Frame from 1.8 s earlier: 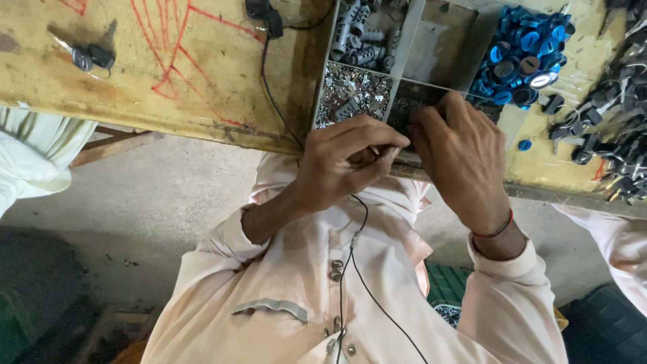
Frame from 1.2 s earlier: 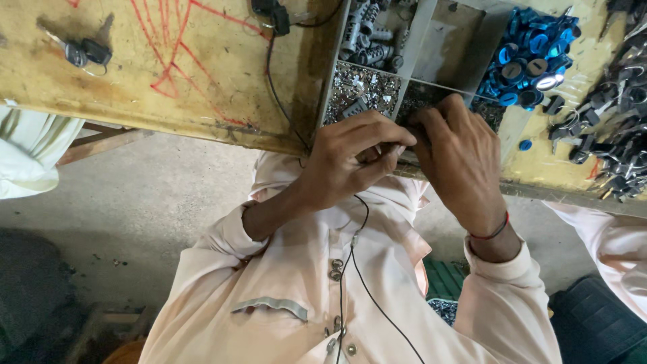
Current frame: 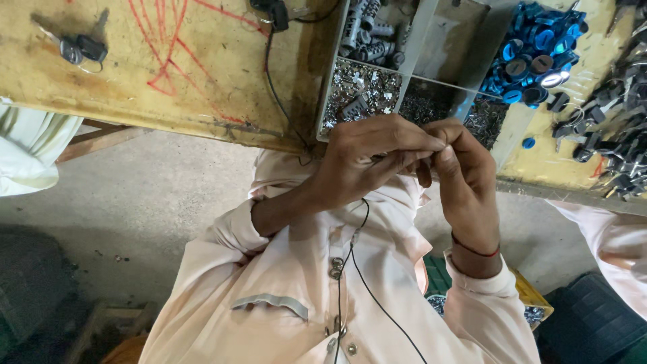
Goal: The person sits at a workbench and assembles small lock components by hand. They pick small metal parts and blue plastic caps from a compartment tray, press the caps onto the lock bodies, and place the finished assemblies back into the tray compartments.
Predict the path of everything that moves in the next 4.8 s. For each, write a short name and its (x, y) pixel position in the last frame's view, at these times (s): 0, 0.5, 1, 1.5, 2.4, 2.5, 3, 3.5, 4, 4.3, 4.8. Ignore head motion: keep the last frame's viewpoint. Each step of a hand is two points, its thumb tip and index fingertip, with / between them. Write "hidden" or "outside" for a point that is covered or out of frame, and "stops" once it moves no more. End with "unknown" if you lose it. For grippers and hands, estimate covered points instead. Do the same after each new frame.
left hand: (424, 156)/(436, 140) (424, 159)/(435, 137) (423, 160)/(425, 150) (434, 165)/(435, 152) (407, 183)/(411, 173) (401, 185)/(406, 176) (384, 197)/(386, 193) (378, 173)/(382, 167) (393, 169)/(384, 167) (395, 171)/(384, 166) (399, 172)/(386, 169)
right hand: (443, 146)/(426, 148) (443, 151)/(442, 150) (469, 142)/(475, 141) (492, 159)/(503, 156) (426, 174)/(430, 172) (415, 182)/(422, 183) (413, 154)/(420, 144) (395, 169)/(408, 158) (414, 158)/(410, 148) (414, 165)/(407, 153) (421, 165)/(419, 158)

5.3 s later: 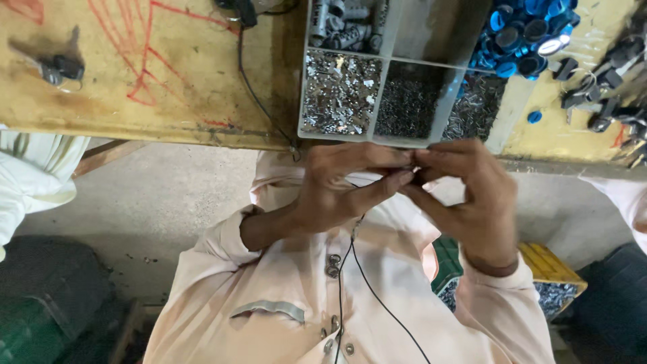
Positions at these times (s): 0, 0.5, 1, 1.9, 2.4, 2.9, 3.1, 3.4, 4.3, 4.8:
grey lock cylinder: (414, 168) hidden hidden (414, 140) (381, 140) (402, 156) (437, 170) (421, 169) (390, 166) (395, 176)
blue lock cap: hidden hidden (432, 153) (428, 143) (396, 144) (416, 161) (449, 174) (431, 172) (401, 158) (406, 165)
pair of black-headed keys on a ring: (579, 97) (579, 97) (579, 97) (556, 107) (578, 127) (596, 142) (527, 149) (502, 164) (439, 164) (442, 157)
left hand: (403, 176)/(407, 158) (389, 159)/(397, 147) (407, 170)/(413, 162) (415, 151)/(427, 125) (387, 149)/(397, 126) (404, 166)/(421, 146) (435, 177)/(453, 155) (422, 178)/(437, 152) (386, 148)/(407, 158) (391, 159)/(409, 151)
right hand: (414, 178)/(429, 154) (461, 103)/(473, 100) (440, 156)/(442, 149) (529, 124)/(565, 105) (540, 125)/(574, 124) (579, 154)/(598, 133) (490, 175)/(520, 162) (445, 173)/(495, 161) (465, 180)/(457, 129) (466, 159)/(443, 138)

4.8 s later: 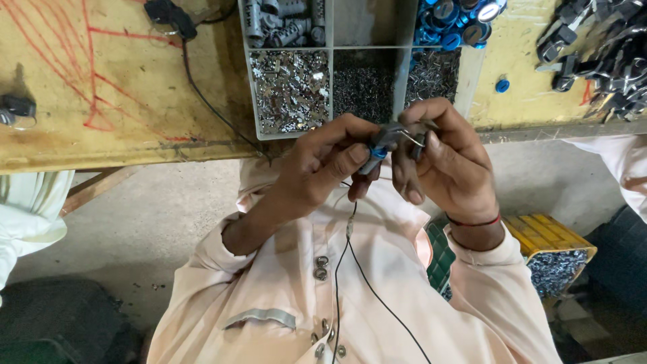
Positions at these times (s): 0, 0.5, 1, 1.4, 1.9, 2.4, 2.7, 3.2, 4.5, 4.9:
blue lock cap: (378, 153) (390, 172) hidden hidden hidden hidden hidden hidden hidden hidden
pair of black-headed keys on a ring: (406, 139) (418, 159) hidden hidden hidden hidden hidden hidden hidden hidden
left hand: (361, 149)/(380, 138) (378, 180)/(382, 163) (375, 197)/(375, 161) (350, 155)/(351, 140) (302, 120)/(295, 107) (315, 129)/(309, 113) (333, 115)/(333, 101) (341, 120)/(343, 106) (379, 126)/(381, 114) (381, 129)/(382, 118)
right hand: (437, 137)/(411, 120) (426, 161)/(463, 118) (438, 238)/(416, 216) (533, 74)/(549, 62) (496, 85)/(529, 66) (417, 96)/(418, 89) (367, 114)/(375, 104) (370, 111)/(374, 103) (407, 120)/(411, 105) (438, 97)/(444, 93)

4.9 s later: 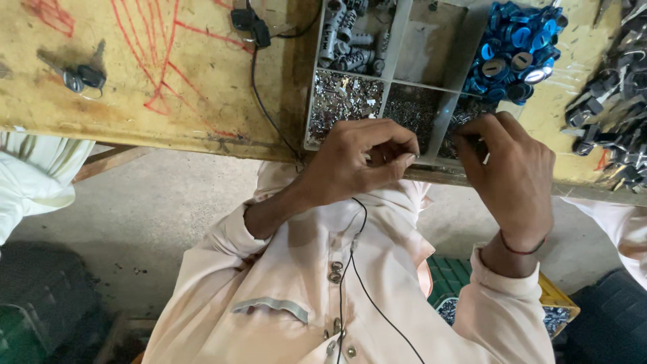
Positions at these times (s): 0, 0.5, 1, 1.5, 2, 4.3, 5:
left hand: (408, 159)/(411, 149) (411, 163)/(413, 151) (413, 168)/(422, 160) (408, 174)/(411, 159) (387, 167)/(393, 160) (398, 173)/(402, 163) (394, 170)/(400, 161)
right hand: (462, 139)/(468, 137) (481, 134)/(490, 133) (427, 176)/(435, 169) (421, 170)/(432, 167) (384, 64)/(396, 53) outside (418, 55)/(426, 52)

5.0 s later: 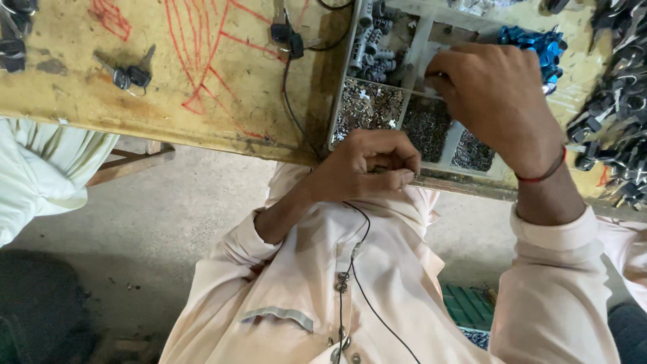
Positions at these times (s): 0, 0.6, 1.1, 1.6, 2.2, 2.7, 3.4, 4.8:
blue lock cap: hidden hidden hidden hidden hidden hidden (458, 168) (432, 157)
grey lock cylinder: hidden hidden (404, 163) (406, 168) (400, 169) (420, 168) hidden (418, 158)
left hand: (405, 179)/(411, 171) (401, 178)/(408, 170) (388, 165)/(384, 165) (397, 172)/(388, 174) (398, 174)/(400, 162) (399, 186)/(424, 170) (431, 190)/(442, 166) (425, 163)/(432, 146)
right hand: (429, 75)/(436, 73) (397, 77)/(416, 64) (411, 163)/(413, 146) (425, 168)/(410, 150) (454, 149)/(462, 138) (464, 176)/(456, 166) (451, 178)/(456, 153) (597, 144)/(611, 135)

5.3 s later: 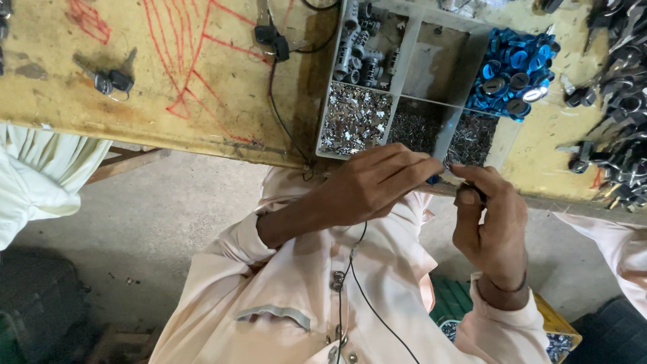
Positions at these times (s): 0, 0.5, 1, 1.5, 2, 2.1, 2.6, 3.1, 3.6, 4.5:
blue lock cap: (434, 179) (431, 201) (445, 206) (547, 131) stops
single black-headed key: (467, 191) (453, 207) (457, 207) (495, 183) (538, 157) stops
left hand: (408, 186)/(436, 163) (423, 212)/(428, 193) (438, 216)/(451, 194) (348, 143)/(350, 135) (356, 143)/(350, 139) (355, 146)/(349, 142) (368, 158)/(369, 148) (404, 179)/(413, 167) (403, 180)/(411, 169) (402, 175)/(406, 164)
right hand: (465, 185)/(464, 169) (462, 219)/(455, 179) (458, 216)/(457, 172) (524, 144)/(530, 131) (406, 149)/(412, 140) (408, 144)/(417, 138) (421, 141)/(429, 133) (423, 179)/(418, 174) (422, 181)/(422, 174) (460, 160)/(468, 157)

